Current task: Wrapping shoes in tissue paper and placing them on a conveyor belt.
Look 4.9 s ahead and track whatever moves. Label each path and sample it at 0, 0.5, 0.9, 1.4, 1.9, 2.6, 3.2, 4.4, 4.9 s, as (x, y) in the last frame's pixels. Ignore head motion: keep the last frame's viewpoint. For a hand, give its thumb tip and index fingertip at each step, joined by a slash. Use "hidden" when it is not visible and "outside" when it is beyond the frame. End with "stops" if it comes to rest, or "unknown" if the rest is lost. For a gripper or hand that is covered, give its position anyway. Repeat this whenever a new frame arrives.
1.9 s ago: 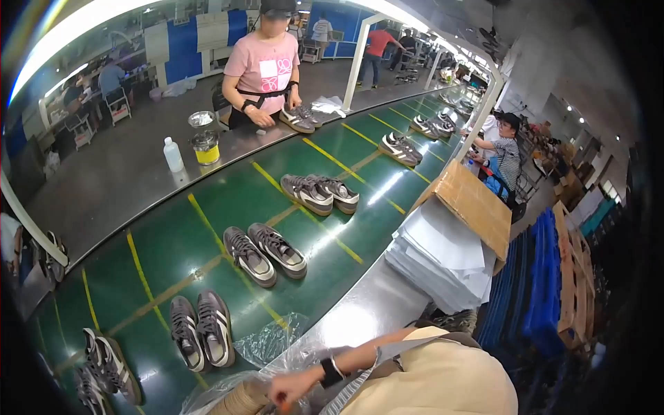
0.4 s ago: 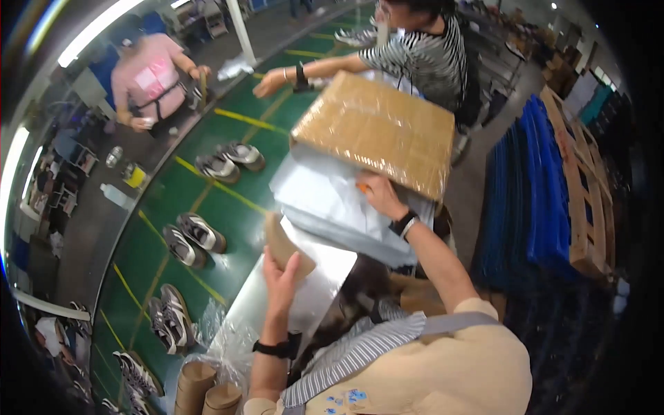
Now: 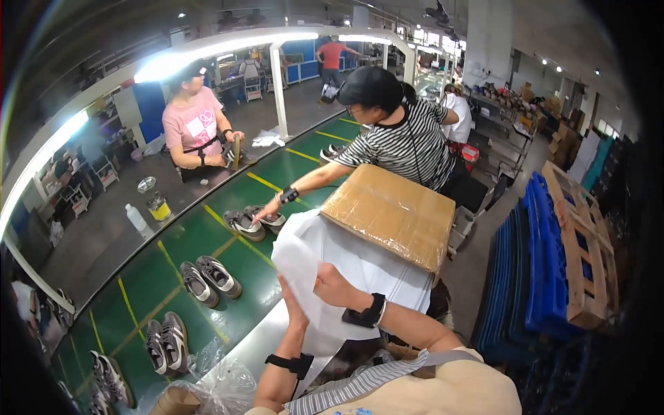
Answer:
grey sneaker with white stripes: (219, 276) (219, 276) (219, 276) (219, 276) (219, 276) (219, 276) (221, 263) (244, 260) (220, 263)
grey sneaker with white stripes: (157, 345) (157, 345) (157, 345) (157, 345) (157, 345) (157, 345) (157, 345) (159, 322) (144, 319)
grey sneaker with white stripes: (175, 341) (175, 341) (175, 341) (175, 341) (175, 341) (175, 341) (175, 341) (180, 319) (161, 312)
brown cardboard shoe insert: (290, 282) (276, 260) (263, 240) (250, 291) (252, 304) (240, 299) (244, 261) hidden hidden
white tissue paper sheet: (309, 272) (299, 260) (259, 253) (247, 285) (251, 300) (238, 298) (241, 262) hidden hidden
left hand: (305, 280)/(294, 268) (307, 332)/(315, 299) (246, 259)/(254, 246) (252, 292)/(246, 278) (242, 300)/(239, 292) (231, 293)/(219, 282) (223, 261)/(213, 248) (174, 319)/(164, 315) (155, 330)/(150, 333)
right hand: (305, 279)/(295, 271) (268, 236)/(249, 216) (267, 290)/(262, 248) (242, 271)/(241, 256) (249, 281)/(244, 271) (228, 278)/(236, 271) (244, 266)/(250, 260) (247, 257)/(246, 246) (222, 268)/(214, 256)

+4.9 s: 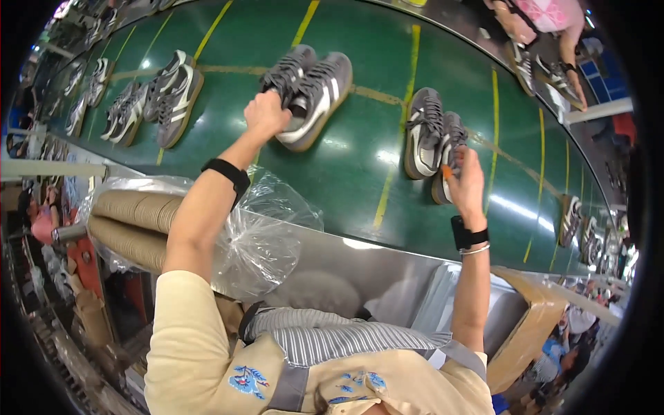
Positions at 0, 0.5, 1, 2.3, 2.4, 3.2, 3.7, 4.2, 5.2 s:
grey sneaker with white stripes: (448, 154) (462, 171) stops
grey sneaker with white stripes: (317, 101) (310, 85) stops
brown cardboard shoe insert: hidden hidden (189, 208) (224, 300) (241, 318) (392, 298) (343, 379) (249, 330) (283, 162)
white tissue paper sheet: hidden hidden hidden (438, 371) (443, 359) (360, 387) (165, 411) (147, 390) (259, 157)
left hand: (283, 112)/(273, 107) (187, 239)/(193, 209) (192, 229)/(197, 193) (225, 304)/(232, 294) (241, 319)/(250, 309) (362, 311)/(394, 284) (312, 356)/(346, 323) (250, 249)/(254, 228) (258, 101)/(267, 91)
right hand: (447, 168)/(458, 150) (259, 220)/(258, 213) (191, 215)/(196, 218) (399, 306)/(401, 306) (448, 318)/(467, 313) (368, 330)/(419, 338) (269, 330)/(354, 385) (177, 369)/(186, 389) (272, 186)/(299, 164)

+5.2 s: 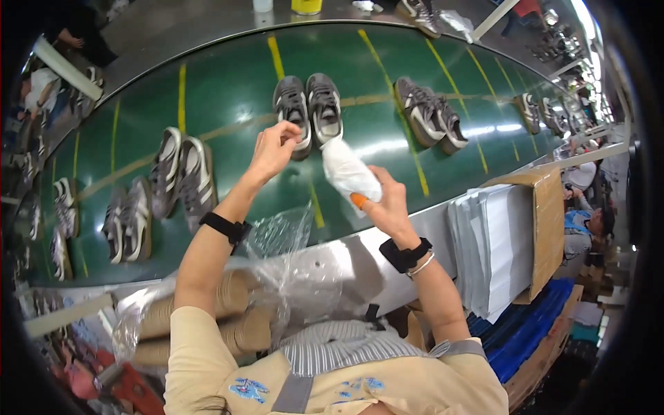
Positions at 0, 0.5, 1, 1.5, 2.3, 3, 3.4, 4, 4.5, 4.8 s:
grey sneaker with white stripes: (292, 114) (279, 120) (284, 121) (287, 128) (293, 132) (310, 132) stops
brown cardboard shoe insert: (353, 174) (315, 148) hidden hidden hidden hidden hidden hidden hidden hidden
white tissue paper sheet: (351, 172) (309, 143) hidden hidden hidden hidden hidden hidden hidden hidden
brown cardboard shoe insert: hidden hidden hidden hidden hidden hidden (219, 344) (250, 374) (358, 350) (376, 347)
left hand: (295, 141)/(296, 131) (292, 124)/(295, 116) (300, 127)/(300, 122) (299, 129)/(296, 124) (307, 133)/(301, 125) (243, 357)/(235, 338) (230, 350)/(212, 331) (259, 374)/(242, 346) (365, 364)/(357, 344) (380, 368)/(378, 336)
right hand: (356, 195)/(364, 170) (320, 152)/(331, 128) (297, 149)/(308, 126) (299, 151)/(303, 138) (311, 128)/(309, 109) (271, 255)/(267, 247) (221, 345)/(224, 341) (265, 380)/(264, 375) (484, 249)/(496, 235) (483, 242)/(489, 231)

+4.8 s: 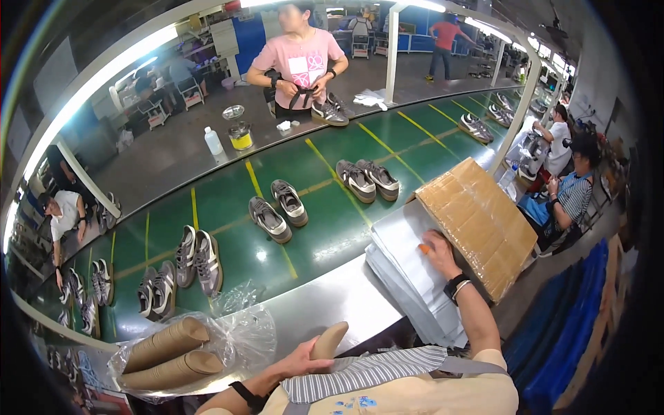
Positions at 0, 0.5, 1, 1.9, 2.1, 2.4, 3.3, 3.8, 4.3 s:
grey sneaker with white stripes: (289, 202) (289, 202) (289, 202) (289, 202) (289, 202) (289, 202) (293, 196) (293, 196) (303, 197)
brown cardboard shoe insert: (328, 344) (321, 299) (285, 241) (262, 257) (265, 270) (287, 280) (313, 204) hidden hidden
white tissue paper sheet: (417, 259) (413, 276) (302, 269) (251, 237) (263, 268) (287, 280) (311, 205) hidden hidden
left hand: (334, 362)/(333, 339) (328, 316)/(326, 301) (301, 272)/(304, 260) (252, 251)/(259, 238) (283, 269)/(286, 256) (290, 286)/(288, 261) (300, 199)/(298, 187) (301, 199)/(299, 192) (290, 245)/(284, 234)
right hand: (421, 249)/(424, 238) (415, 242)/(412, 242) (294, 252)/(280, 233) (242, 260)/(281, 227) (242, 270)/(239, 242) (259, 255)/(270, 228) (320, 207)/(322, 199) (303, 215)/(306, 202) (314, 202)/(315, 188)

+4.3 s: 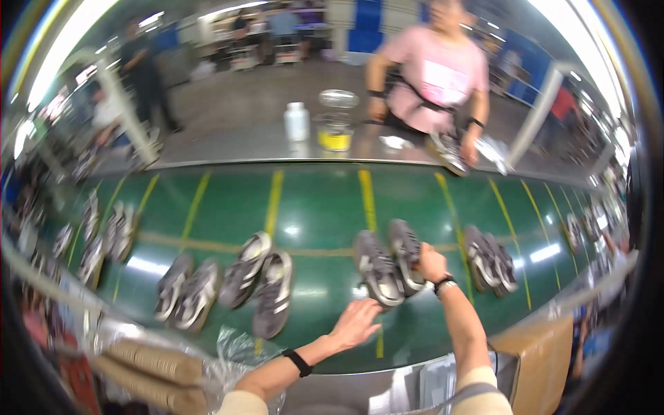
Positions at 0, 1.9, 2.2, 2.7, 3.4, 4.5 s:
brown cardboard shoe insert: hidden outside outside outside (415, 398) outside
left hand: (380, 324)/(379, 309) outside/(223, 411) outside outside (411, 408)/(412, 393) outside
right hand: (415, 265)/(425, 250) outside (439, 405)/(451, 395) (440, 407)/(451, 402) (458, 401)/(462, 395) outside

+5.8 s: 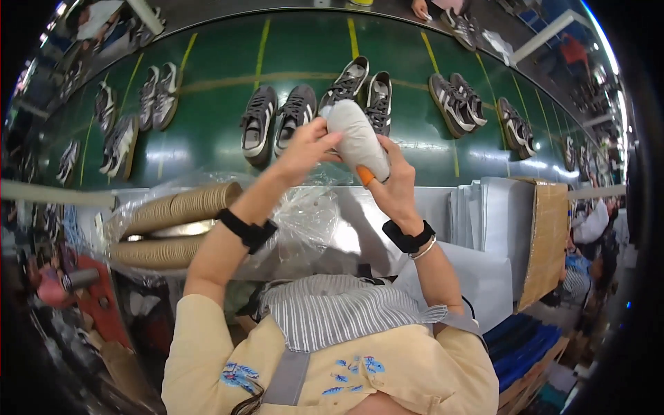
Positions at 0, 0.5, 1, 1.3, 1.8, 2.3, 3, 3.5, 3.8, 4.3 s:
grey sneaker with white stripes: (379, 104) (376, 112) (358, 89) (366, 92) (357, 95) (354, 93) (355, 92) (360, 104) (361, 105) (354, 99)
grey sneaker with white stripes: (345, 83) (345, 76) (388, 79) (392, 91) (392, 91) (392, 91) (392, 91) (396, 99) (395, 101) (381, 99)
grey sneaker with white stripes: (258, 124) (258, 124) (258, 124) (258, 124) (258, 124) (258, 124) (258, 124) (265, 115) (266, 116) (225, 90)
grey sneaker with white stripes: (295, 117) (295, 117) (295, 117) (295, 117) (295, 117) (295, 117) (295, 117) (302, 122) (301, 123) (255, 97)
brown cardboard shoe insert: (358, 141) (414, 154) (430, 150) (430, 141) (386, 118) hidden hidden hidden hidden hidden
white tissue paper sheet: (356, 139) (414, 145) (433, 140) (433, 132) (388, 106) hidden hidden hidden hidden hidden
left hand: (338, 131)/(340, 124) (381, 89)/(367, 70) (394, 115)/(409, 120) (378, 113)/(396, 102) (369, 108)/(367, 98) (368, 100)/(366, 95) (368, 108)/(367, 99) (284, 150)/(268, 143) (285, 151)/(276, 145) (233, 120)/(232, 115)
right hand: (366, 169)/(383, 138) (415, 171)/(429, 154) (428, 165)/(447, 153) (433, 155)/(448, 140) (396, 123)/(397, 102) (368, 117)/(374, 101) (357, 146)/(361, 124) (375, 116)/(376, 112) (379, 122)/(383, 115) (376, 120)/(390, 106)

